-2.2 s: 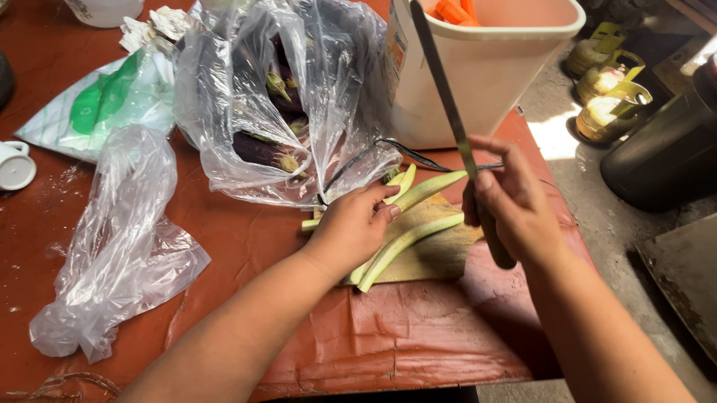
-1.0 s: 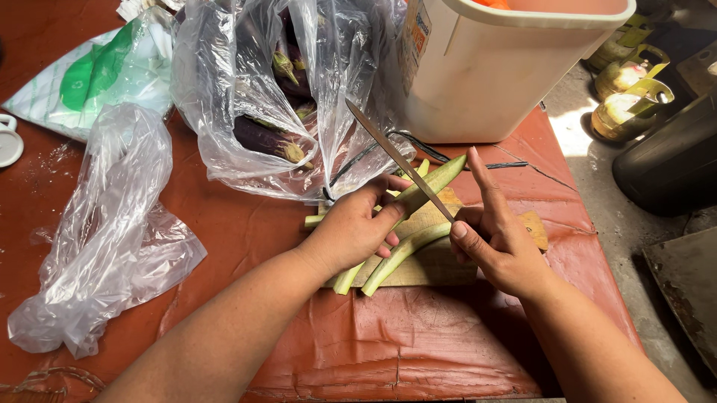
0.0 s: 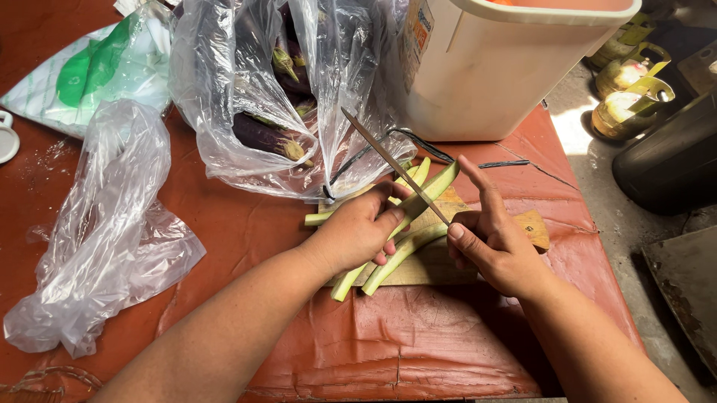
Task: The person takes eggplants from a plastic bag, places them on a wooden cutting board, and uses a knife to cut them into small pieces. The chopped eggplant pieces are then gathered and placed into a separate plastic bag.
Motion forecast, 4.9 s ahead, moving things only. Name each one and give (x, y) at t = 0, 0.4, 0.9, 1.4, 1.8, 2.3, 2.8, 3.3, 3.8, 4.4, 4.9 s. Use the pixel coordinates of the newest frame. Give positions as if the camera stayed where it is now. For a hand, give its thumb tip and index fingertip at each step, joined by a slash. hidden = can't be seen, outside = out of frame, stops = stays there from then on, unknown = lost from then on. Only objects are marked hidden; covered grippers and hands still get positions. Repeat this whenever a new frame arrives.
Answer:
kitchen knife: (423, 196) (440, 202) (413, 199) (408, 203) (409, 204) (440, 200) (417, 197) (414, 199) (431, 200) (416, 200) (415, 202)
long eggplant strip: (403, 215) (415, 255) (396, 230) (393, 232) (395, 240) (425, 231) (412, 199) (411, 201) (430, 233) (416, 193) (415, 195)
left hand: (406, 210)/(410, 201) (418, 246)/(429, 237) (408, 207)/(402, 197) (406, 208)/(400, 206) (413, 216)/(409, 217) (421, 235)/(422, 228) (408, 204)/(410, 190) (406, 203)/(397, 200) (426, 231)/(421, 226) (407, 208)/(401, 182) (408, 204)/(388, 187)
right hand: (448, 228)/(460, 162) (451, 215)/(457, 176) (439, 234)/(441, 182) (438, 236)/(440, 182) (440, 239)/(436, 185) (455, 219)/(458, 191) (448, 233)/(445, 192) (442, 235)/(445, 178) (447, 219)/(446, 178) (448, 239)/(441, 178) (442, 238)/(444, 173)

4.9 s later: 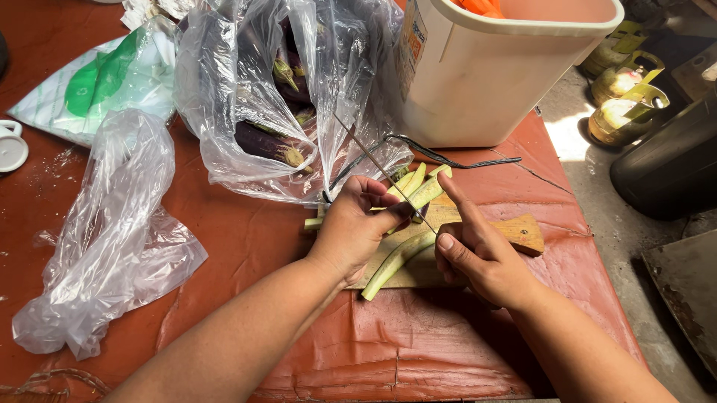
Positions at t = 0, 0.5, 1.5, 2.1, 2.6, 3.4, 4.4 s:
kitchen knife: (412, 207) (418, 202) (441, 197) (424, 193) (423, 192) (428, 200) (409, 209)
long eggplant strip: (412, 200) (429, 236) hidden hidden hidden hidden hidden
long eggplant strip: (400, 255) (400, 255) (406, 215) (390, 220) (389, 221) (387, 245) (391, 240)
left hand: (406, 209)/(386, 193) (435, 244)/(408, 221) (405, 219)/(410, 200) (399, 208)/(408, 204) (396, 207)/(406, 200) (406, 220)/(410, 217) (407, 221)/(401, 213)
right hand: (439, 242)/(440, 179) (443, 223)/(439, 198) (462, 222)/(458, 164) (452, 229)/(459, 164) (449, 228)/(461, 162) (450, 227)/(449, 182) (438, 240)/(434, 185)

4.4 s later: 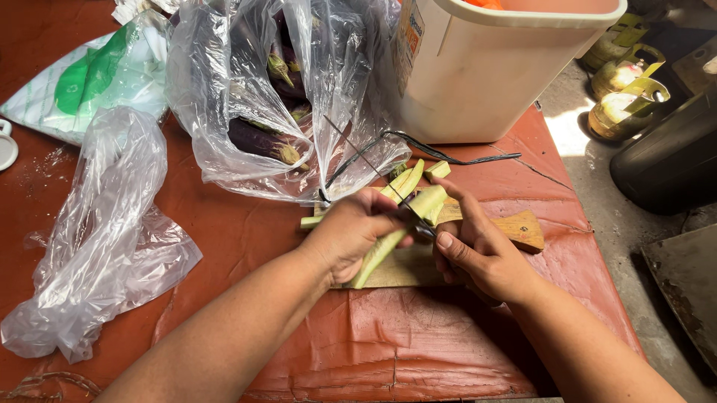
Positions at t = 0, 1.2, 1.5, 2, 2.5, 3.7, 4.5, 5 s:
kitchen knife: (409, 207) (412, 200) (413, 200) (427, 190) (424, 197) (457, 176) (504, 150) (465, 176)
long eggplant strip: (391, 238) (406, 207) (407, 210) (400, 217) (413, 196) hidden hidden hidden
long eggplant strip: (408, 182) (408, 182) (408, 182) (408, 182) (408, 182) (393, 199) (421, 297) (409, 231)
small purple eggplant piece: hidden hidden hidden hidden hidden (402, 302) (409, 305) (405, 287)
left hand: (407, 218)/(401, 211) (401, 206)/(400, 196) (404, 209)/(402, 203) (404, 215)/(402, 189) (404, 210)/(407, 190) (391, 219)/(383, 193) (406, 320)/(406, 287) (406, 248)/(396, 221)
right hand: (439, 238)/(434, 182) (443, 236)/(443, 180) (444, 236)/(440, 180) (454, 228)/(440, 177) (450, 230)/(434, 181) (475, 196)/(458, 172) (518, 181)/(500, 150) (483, 193)/(468, 178)

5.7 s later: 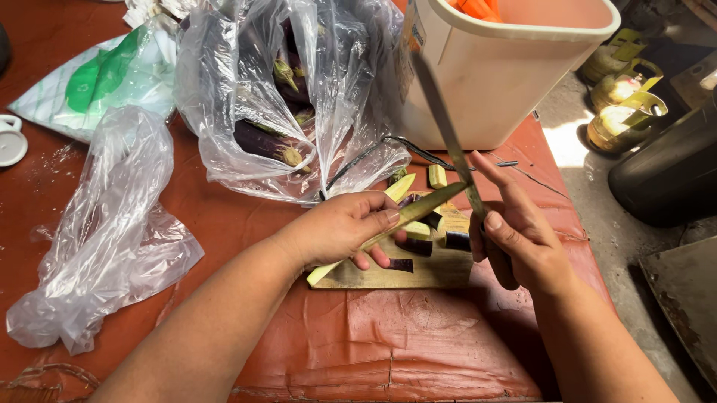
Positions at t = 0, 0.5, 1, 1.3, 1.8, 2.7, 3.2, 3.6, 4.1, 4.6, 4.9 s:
kitchen knife: (463, 170) (428, 193) (425, 198) (425, 198) (421, 200) (410, 211) (410, 211) (411, 209) (425, 196) (412, 206) (412, 205)
long eggplant strip: (390, 226) (387, 228) (384, 229) (383, 230) (383, 232) (383, 237) (382, 237) (385, 235) (377, 246) (403, 205) (404, 205)
left hand: (395, 214)/(402, 218) (392, 214)/(411, 200) (390, 215)/(410, 199) (389, 214)/(410, 200) (390, 219)/(409, 203) (401, 208)/(402, 219) (406, 208)/(405, 218) (407, 211)/(403, 216) (406, 218)/(413, 209) (402, 209)/(407, 190) (401, 204)/(397, 202)
right hand: (489, 215)/(478, 158) (459, 230)/(462, 161) (454, 232)/(458, 163) (455, 233)/(456, 163) (452, 234)/(451, 166) (440, 242)/(432, 183) (440, 244)/(434, 182) (441, 243)/(437, 179) (451, 228)/(441, 182) (440, 241)/(437, 175) (439, 239)/(439, 173)

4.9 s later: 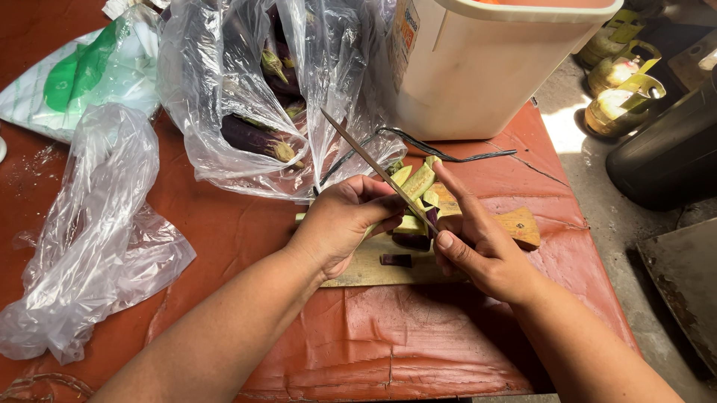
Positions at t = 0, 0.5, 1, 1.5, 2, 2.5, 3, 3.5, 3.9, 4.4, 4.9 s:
kitchen knife: (408, 201) (406, 202) (412, 197) (411, 197) (409, 198) (429, 189) (442, 179) (433, 184) (433, 184) (433, 184) (416, 197)
long eggplant strip: (400, 200) (410, 219) (413, 202) (415, 192) (413, 205) (380, 240) hidden hidden hidden hidden hidden
long eggplant strip: (395, 178) (395, 178) (395, 178) (395, 178) (395, 178) (382, 194) (376, 185) (408, 202) (408, 203) (408, 250) (401, 203)
left hand: (397, 200)/(393, 197) (412, 223)/(415, 216) (396, 206)/(398, 187) (392, 200)/(397, 197) (401, 209)/(405, 206) (377, 205)/(374, 189) (360, 208)/(372, 179) (382, 226)/(405, 192) (384, 228)/(409, 188) (391, 258)/(427, 224) (398, 223)/(404, 201)
right hand: (437, 237)/(436, 167) (438, 233)/(435, 184) (447, 233)/(430, 185) (438, 235)/(450, 161) (436, 235)/(438, 173) (449, 211)/(439, 182) (463, 211)/(455, 164) (461, 220)/(471, 150) (460, 222)/(471, 149) (460, 211)/(460, 177) (442, 230)/(441, 180)

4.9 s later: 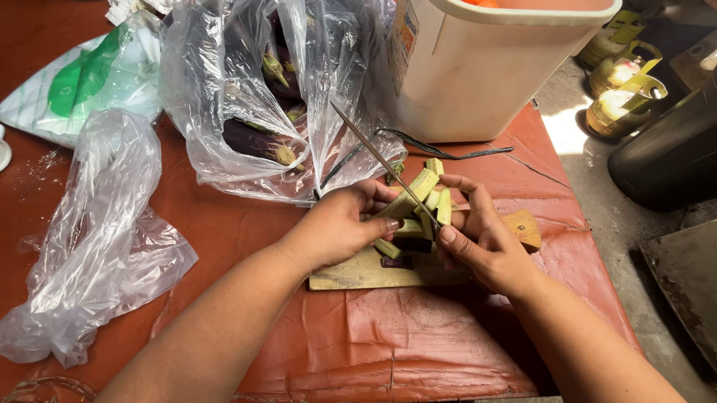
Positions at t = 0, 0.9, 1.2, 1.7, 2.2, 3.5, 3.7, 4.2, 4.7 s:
kitchen knife: (416, 198) (414, 196) (427, 189) (408, 201) (430, 190) (422, 193) (453, 175) (502, 143) (501, 142)
long eggplant strip: (400, 205) (410, 232) (398, 206) (405, 198) (418, 241) (402, 222) hidden hidden hidden
left hand: (398, 224)/(405, 202) (412, 251)/(426, 234) (396, 230)/(404, 192) (399, 214)/(397, 200) (416, 246)/(425, 226) (412, 230)/(401, 220) (396, 211)/(400, 196) (361, 205)/(372, 194) (368, 200)/(379, 195)
right hand: (442, 231)/(440, 182) (440, 228)/(437, 194) (452, 223)/(443, 182) (435, 234)/(431, 173) (448, 215)/(449, 185) (446, 219)/(434, 189) (471, 200)/(456, 167) (522, 178)/(502, 146) (521, 180)/(503, 142)

